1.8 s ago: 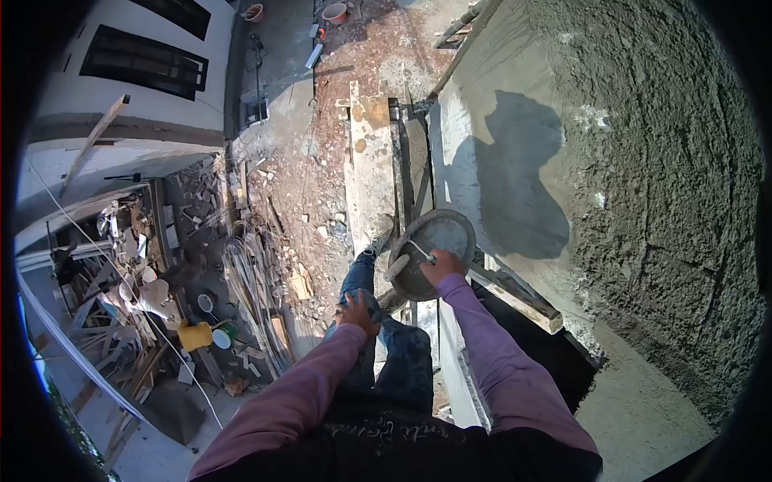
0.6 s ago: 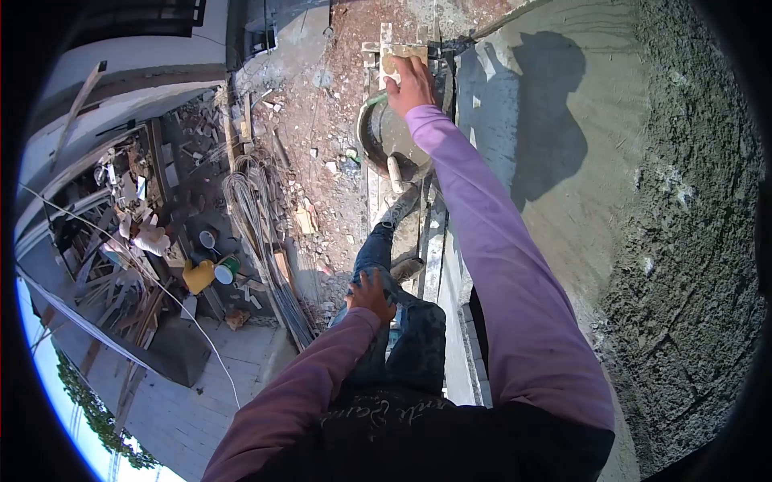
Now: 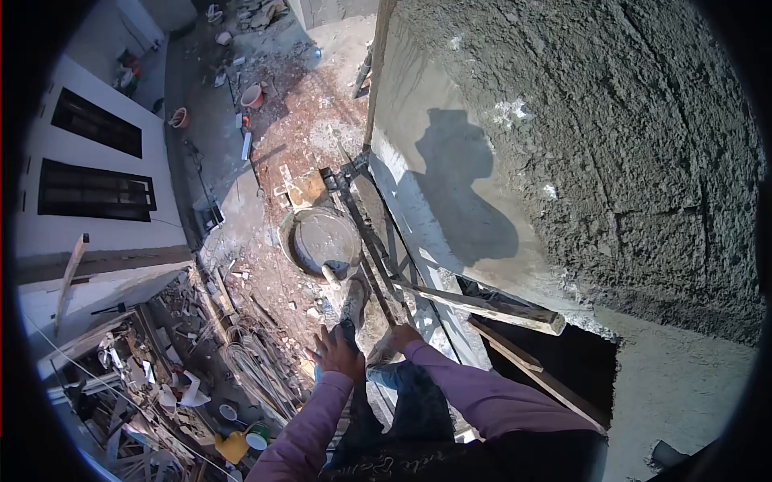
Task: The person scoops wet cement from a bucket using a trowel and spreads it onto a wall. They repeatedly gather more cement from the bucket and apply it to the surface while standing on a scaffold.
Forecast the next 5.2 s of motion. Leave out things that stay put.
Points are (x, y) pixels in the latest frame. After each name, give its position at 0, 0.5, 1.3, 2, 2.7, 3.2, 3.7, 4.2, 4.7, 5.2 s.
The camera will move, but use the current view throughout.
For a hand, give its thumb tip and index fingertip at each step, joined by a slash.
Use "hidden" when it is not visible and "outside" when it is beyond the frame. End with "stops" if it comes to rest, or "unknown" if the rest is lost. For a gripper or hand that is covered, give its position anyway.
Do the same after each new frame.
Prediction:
wooden-handled trowel: (334, 272) (330, 273) (349, 253) (412, 141) (433, 64) (419, 61) (412, 63) (398, 118) (407, 107) (348, 217)
left hand: (362, 355)/(336, 325) (435, 270)/(434, 248) (426, 302)/(428, 285) (422, 283)/(423, 263) (421, 278)/(422, 258) (410, 274)/(407, 254) (406, 272)/(400, 254) (416, 283)/(412, 263) (413, 288)/(410, 270) (401, 288)/(393, 266)
right hand: (388, 341)/(392, 337) (337, 276)/(338, 267) (369, 271)/(364, 257) (400, 172)/(413, 159) (419, 99)/(431, 81) (411, 93)/(422, 76) (411, 86)/(418, 70) (396, 145)/(403, 129) (406, 124)/(414, 119) (355, 236)/(354, 226)

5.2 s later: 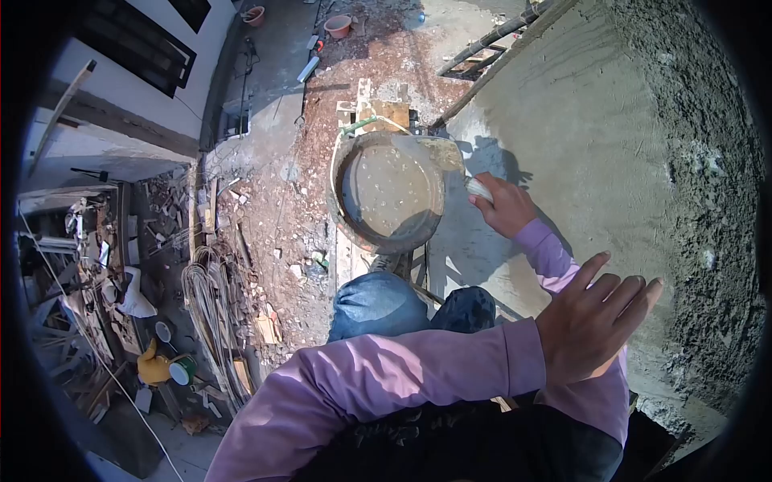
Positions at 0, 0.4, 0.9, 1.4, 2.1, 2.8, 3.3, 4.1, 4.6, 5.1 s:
wooden-handled trowel: (458, 169) (406, 172) (421, 167) (417, 187) (375, 208) (418, 177) (407, 178) (427, 169) (486, 235) (407, 291)
left hand: (626, 321)/(654, 278) (627, 323)/(658, 279) (623, 325)/(655, 281) (609, 333)/(638, 286) (611, 317)/(633, 275) (601, 340)/(625, 295) (595, 333)/(620, 288) (608, 347)/(621, 318) (600, 376)/(612, 353) (554, 412)/(565, 399)
right hand: (477, 198)/(479, 182) (414, 198)/(416, 191) (446, 194)/(444, 190) (440, 216)/(437, 203) (377, 200)/(369, 214) (443, 196)/(444, 179) (432, 200)/(436, 188) (446, 189)/(451, 179) (485, 268)/(490, 265) (421, 308)/(427, 307)

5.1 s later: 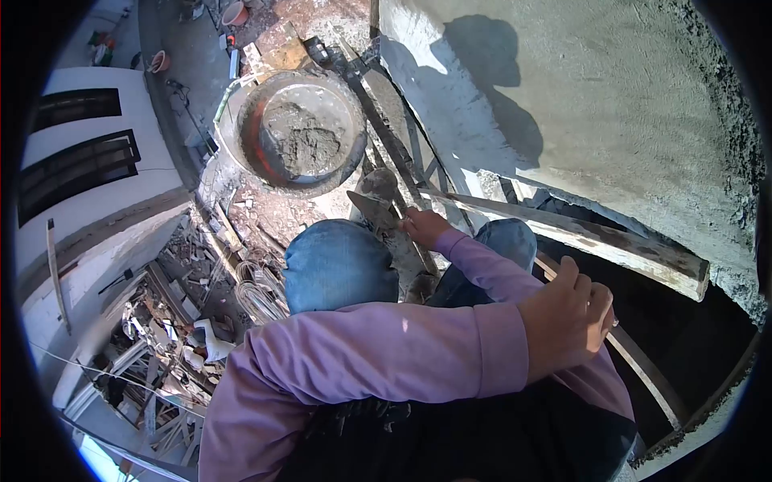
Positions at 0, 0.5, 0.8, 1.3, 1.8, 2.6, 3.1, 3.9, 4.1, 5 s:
wooden-handled trowel: (379, 212) (374, 202) (446, 172) (441, 190) (395, 195) (384, 182) (382, 192) (410, 142) (368, 193) (441, 104)
left hand: (581, 330)/(597, 304) (579, 323)/(590, 292) (570, 326)/(578, 289) (564, 325)/(577, 284) (556, 324)/(572, 283) (557, 328)/(573, 284) (556, 329)/(570, 286) (552, 331)/(566, 288) (555, 335)/(569, 296) (535, 343)/(539, 309)
right hand: (401, 223)/(411, 218) (399, 207)/(405, 206) (448, 178)/(450, 184) (450, 181)/(454, 193) (422, 194)/(425, 198) (406, 175)/(419, 172) (415, 193)/(424, 191) (429, 146)/(443, 144) (386, 191)/(400, 182) (463, 127)/(471, 120)

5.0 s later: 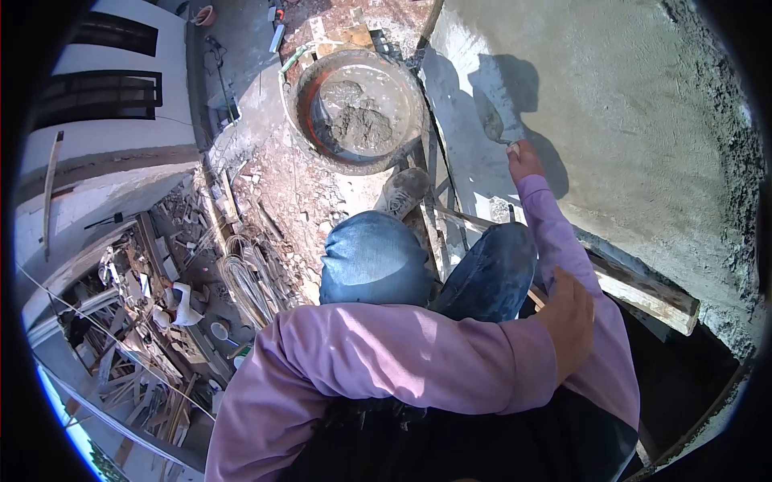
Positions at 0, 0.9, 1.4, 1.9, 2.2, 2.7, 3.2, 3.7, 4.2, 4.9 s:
wooden-handled trowel: (492, 123) (380, 134) (373, 114) (359, 90) (371, 70) (357, 92) (377, 92) (368, 149) (378, 110) (556, 146)
left hand: (569, 334)/(573, 306) (658, 174)/(654, 116) (644, 186)/(646, 131) (642, 191)/(656, 142) (652, 199)/(659, 143) (659, 190)/(660, 119) (658, 184)/(650, 108) (654, 180)/(651, 101) (600, 141)/(597, 81) (333, 43)/(314, 57)
right hand: (508, 148)/(515, 144) (391, 145)/(397, 136) (382, 106)/(372, 126) (387, 116)/(383, 106) (408, 84)/(405, 77) (396, 108)/(392, 105) (406, 114)/(404, 107) (365, 150)/(376, 155) (398, 110)/(395, 127) (556, 188)/(559, 180)

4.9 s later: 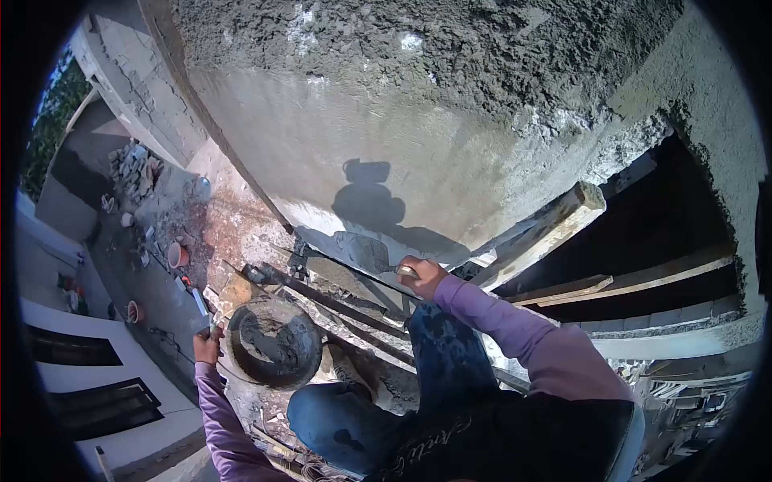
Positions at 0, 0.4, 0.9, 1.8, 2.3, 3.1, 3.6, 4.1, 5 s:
wooden-handled trowel: (372, 255) (386, 281) (521, 308) (586, 450) (573, 452) (597, 431) (576, 438) (603, 439) (577, 444)
left hand: (219, 324)/(220, 338) (213, 341)/(218, 355) (286, 233)/(273, 235) (459, 289)/(470, 285) (452, 297)/(462, 288) (497, 328)/(507, 323) (501, 334)/(512, 328) (503, 330)/(514, 327) (492, 327)/(505, 320)
right hand: (398, 279)/(400, 268) (401, 307)/(399, 294) (529, 344)/(532, 333) (574, 438)/(571, 441) (558, 438)/(557, 443) (577, 432)/(577, 437) (561, 438)/(566, 441) (573, 433)/(587, 426) (562, 436)/(557, 439)

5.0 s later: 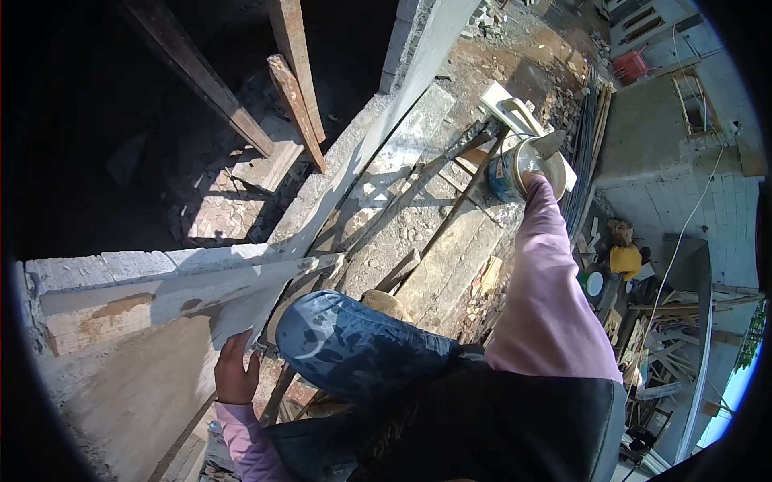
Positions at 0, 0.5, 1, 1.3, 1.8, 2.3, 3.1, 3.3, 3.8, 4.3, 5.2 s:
round cement bucket: hidden (302, 478) (302, 478) (302, 478) outside outside outside outside (305, 471) stops
wooden-handled trowel: (545, 147) (452, 241) (300, 371) (236, 418) (241, 433) outside outside (283, 479) (311, 479) outside outside
left hand: (255, 356)/(249, 333) (262, 370)/(254, 359) (252, 476)/(237, 472) outside outside outside outside outside outside outside outside
right hand: (522, 165)/(523, 169) (385, 214)/(383, 196) (251, 369)/(238, 362) (236, 410)/(224, 404) (239, 427)/(230, 421) outside outside (285, 471)/(282, 468) outside/(313, 474) outside (281, 480)/outside

